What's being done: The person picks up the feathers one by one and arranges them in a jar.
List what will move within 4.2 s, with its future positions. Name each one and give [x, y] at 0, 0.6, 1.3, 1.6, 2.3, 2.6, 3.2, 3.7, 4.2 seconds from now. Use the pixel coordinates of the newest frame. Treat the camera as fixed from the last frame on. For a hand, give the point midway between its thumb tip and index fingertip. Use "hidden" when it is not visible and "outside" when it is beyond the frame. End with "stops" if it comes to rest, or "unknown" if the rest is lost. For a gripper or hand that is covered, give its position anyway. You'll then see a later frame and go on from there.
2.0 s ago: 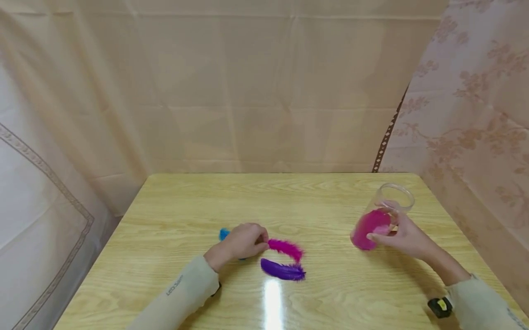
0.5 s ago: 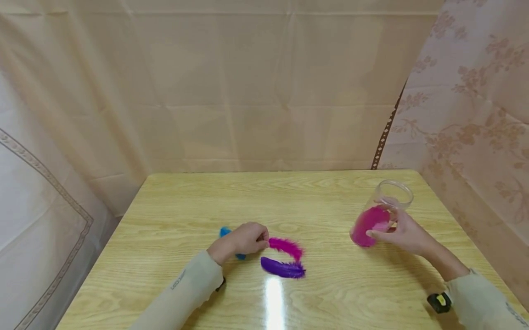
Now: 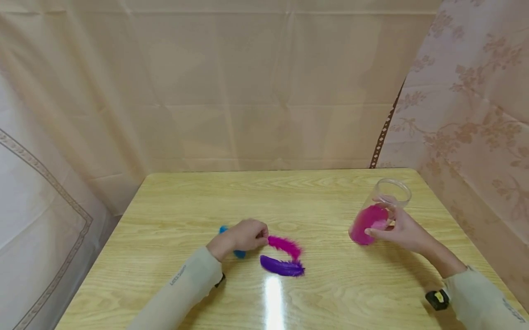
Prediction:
magenta feather: [285, 246] [285, 235] [300, 234] [306, 230] [319, 220] [328, 219] [336, 214] [346, 209] [351, 232]
left hand: [268, 242] [270, 231] [286, 231] [291, 228] [303, 218] [313, 214] [330, 202] [342, 201] [348, 207]

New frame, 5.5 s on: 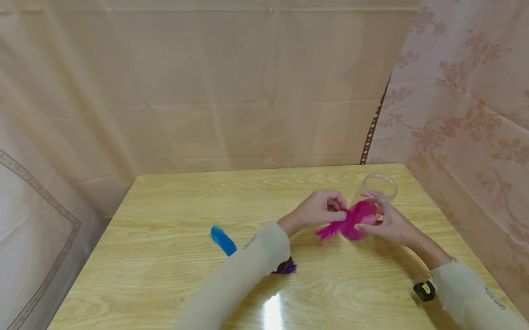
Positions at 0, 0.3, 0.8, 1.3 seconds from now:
magenta feather: [335, 227] [342, 223] [345, 219] [352, 210]
left hand: [347, 215] [351, 209] [351, 206] [361, 194]

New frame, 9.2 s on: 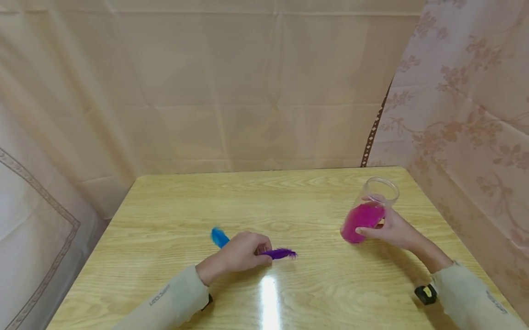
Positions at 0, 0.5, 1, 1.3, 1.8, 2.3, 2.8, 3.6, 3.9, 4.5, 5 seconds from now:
purple feather: [277, 254] [283, 252] [287, 246] [293, 244] [302, 238] [310, 231] [312, 219] [329, 209] [331, 199] [341, 193] [367, 184]
left hand: [271, 259] [277, 258] [286, 253] [291, 251] [300, 246] [307, 238] [309, 226] [327, 217] [329, 208] [341, 202] [363, 192]

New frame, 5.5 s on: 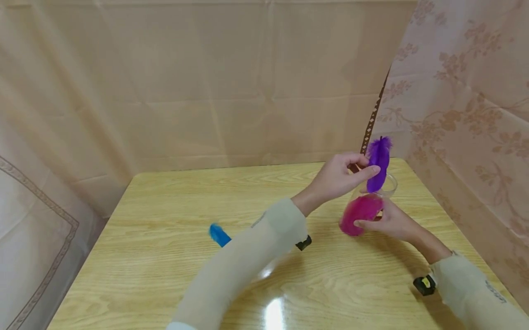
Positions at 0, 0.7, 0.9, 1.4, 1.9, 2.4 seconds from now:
purple feather: [379, 164] [384, 168] [383, 169] [368, 213] stops

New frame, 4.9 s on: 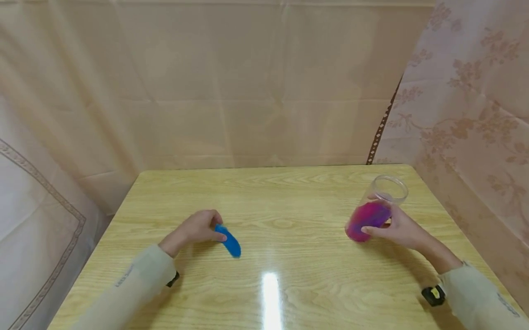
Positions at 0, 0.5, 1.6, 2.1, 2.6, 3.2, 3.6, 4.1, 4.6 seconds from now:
blue feather: [230, 241] [229, 241] [229, 242] [231, 242] [231, 241] [233, 234] [234, 227] [235, 227] [231, 224]
left hand: [225, 231] [225, 233] [221, 235] [222, 237] [222, 239] [227, 230] [230, 225] [237, 220] [236, 218]

